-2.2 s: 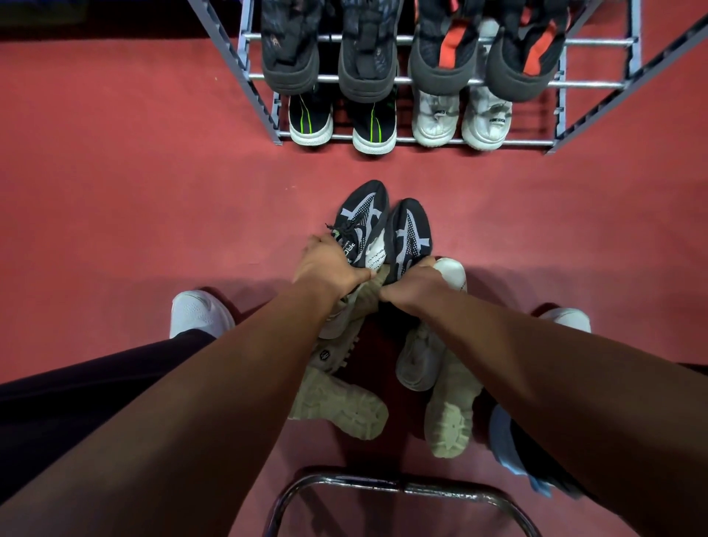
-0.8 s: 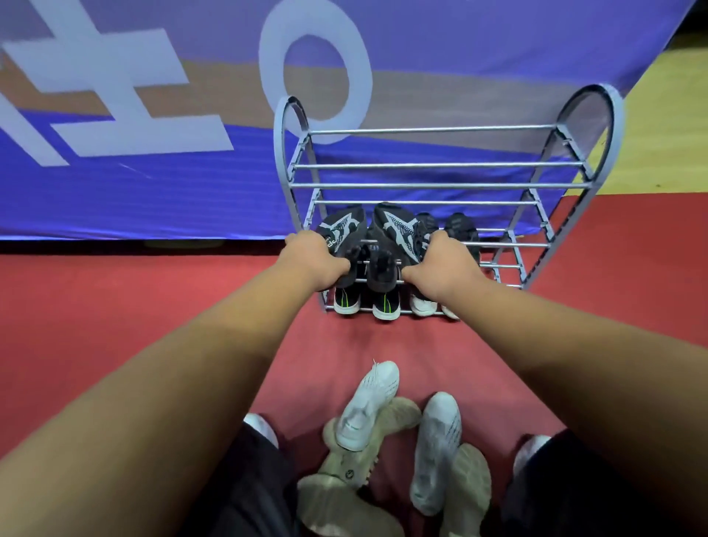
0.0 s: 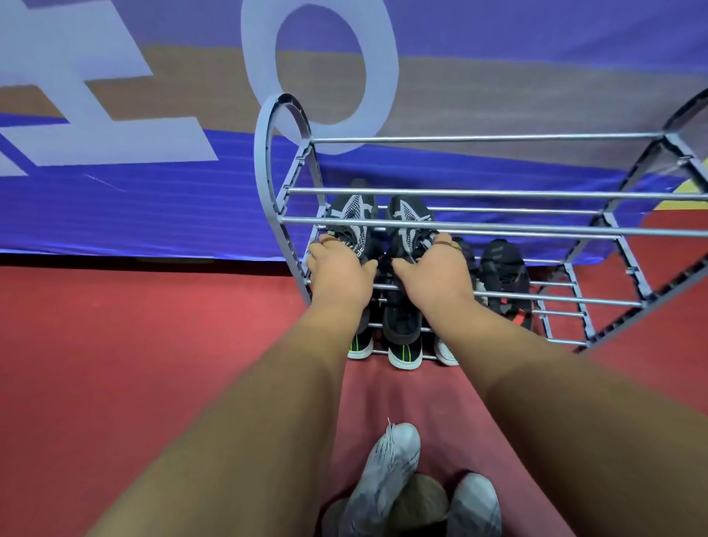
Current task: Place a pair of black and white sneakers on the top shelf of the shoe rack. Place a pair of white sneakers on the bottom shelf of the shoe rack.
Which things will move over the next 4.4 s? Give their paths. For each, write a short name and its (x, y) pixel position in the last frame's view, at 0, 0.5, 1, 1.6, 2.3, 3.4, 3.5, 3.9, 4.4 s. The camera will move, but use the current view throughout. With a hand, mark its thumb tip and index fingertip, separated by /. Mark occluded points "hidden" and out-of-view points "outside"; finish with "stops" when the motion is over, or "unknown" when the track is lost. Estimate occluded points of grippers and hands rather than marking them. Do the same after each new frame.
black and white sneaker: (351, 228) (351, 238) (352, 236) (346, 242) stops
black and white sneaker: (410, 230) (402, 239) (400, 239) (400, 247) stops
white sneaker: (382, 478) (382, 478) (382, 478) (382, 478) (382, 478) (391, 472) (392, 474) (419, 485) (483, 355)
white sneaker: (473, 509) (473, 509) (473, 509) (473, 509) (473, 509) (467, 528) (471, 525) (501, 479) (563, 325)
left hand: (375, 260)/(325, 246) (369, 290)/(328, 249) (369, 277)/(325, 238) (328, 312)/(319, 308) outside/(343, 504) (394, 511)/(354, 484) (395, 525)/(356, 483) (429, 517)/(394, 496) (488, 396)/(433, 376)
right hand: (394, 261)/(430, 250) (381, 288)/(419, 248) (379, 293)/(416, 245) (408, 315)/(429, 279) (447, 536)/(458, 523) outside (444, 535)/outside (497, 512)/(513, 514) (582, 368)/(621, 385)

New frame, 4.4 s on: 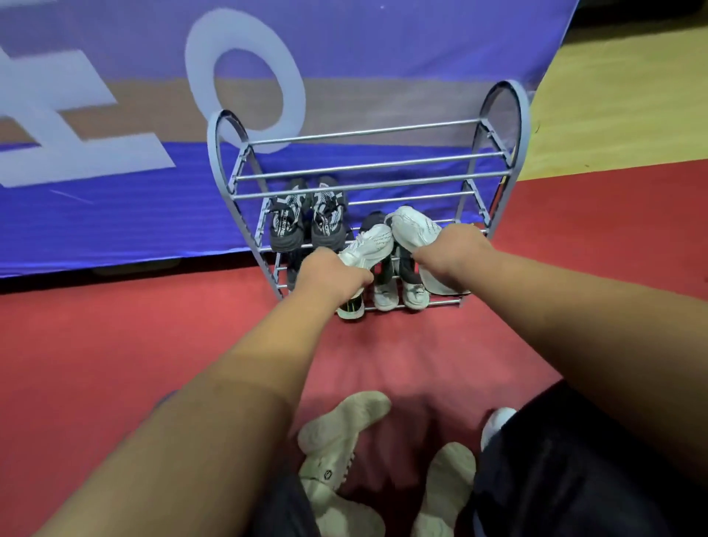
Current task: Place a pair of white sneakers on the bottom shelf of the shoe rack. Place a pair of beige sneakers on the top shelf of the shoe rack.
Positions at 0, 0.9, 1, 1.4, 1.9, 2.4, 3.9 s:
white sneaker: (364, 250) (377, 195) (377, 195) (376, 197) (376, 197) (376, 199) hidden
white sneaker: (424, 240) (420, 199) (417, 203) (417, 202) (415, 201) (416, 202) hidden
left hand: (371, 275)/(343, 274) (396, 215)/(357, 211) (396, 218)/(356, 211) (388, 238)/(355, 212) (396, 232)/(360, 211) (377, 249)/(364, 228) (326, 460)/(312, 420)
right hand: (419, 250)/(440, 256) (418, 210)/(440, 205) (411, 214)/(436, 209) (416, 228)/(429, 218) (409, 229)/(429, 214) (417, 239)/(432, 220) (371, 445)/(370, 443)

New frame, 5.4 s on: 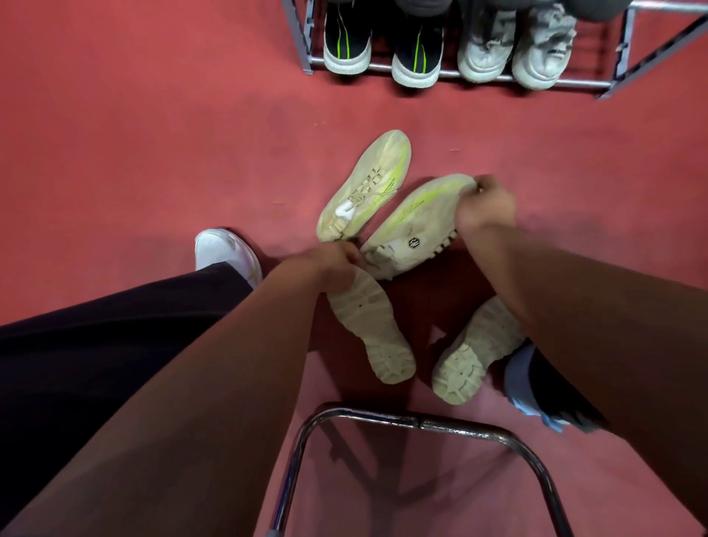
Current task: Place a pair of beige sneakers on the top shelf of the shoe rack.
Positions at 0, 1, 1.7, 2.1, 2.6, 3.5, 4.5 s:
beige sneaker with lime stripe and logo: (418, 226) (435, 189) (354, 172) (354, 166) (347, 162) outside hidden
beige sneaker with lime stripe: (365, 186) (379, 184) (402, 174) (403, 169) (406, 167) outside hidden
left hand: (346, 279)/(363, 270) (352, 223)/(345, 218) (343, 219)/(324, 213) (387, 227)/(327, 197) (360, 212)/(321, 199) (370, 77)/(330, 86) unknown
right hand: (475, 189)/(473, 183) (459, 203)/(451, 206) (403, 200)/(425, 186) (383, 232)/(434, 187) (409, 223)/(439, 185) (678, 118)/outside unknown

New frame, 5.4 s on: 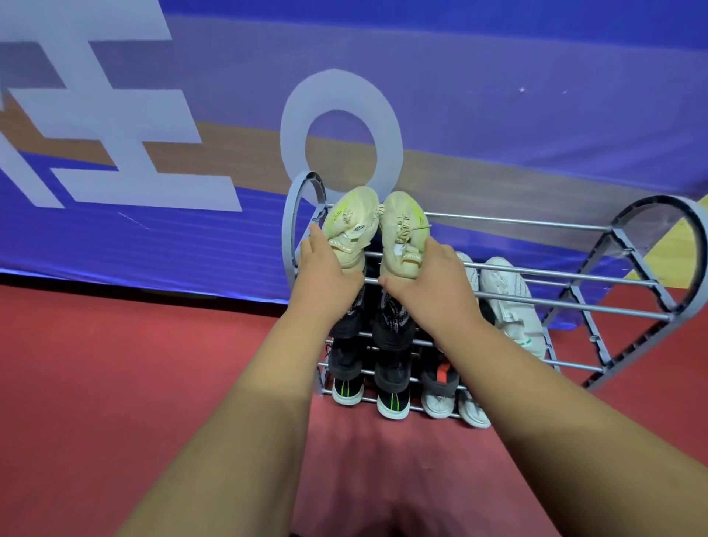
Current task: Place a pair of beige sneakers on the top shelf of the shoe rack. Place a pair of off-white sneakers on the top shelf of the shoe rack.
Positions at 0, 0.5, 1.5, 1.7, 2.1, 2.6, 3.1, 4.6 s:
off-white sneaker with gray trim: outside outside outside outside outside outside outside (439, 530)
left hand: (365, 260)/(316, 222) (343, 299)/(295, 260) outside outside outside outside outside outside
right hand: (379, 277)/(405, 256) (412, 310)/(444, 279) outside outside outside (455, 516)/(471, 512) outside outside/(462, 531)

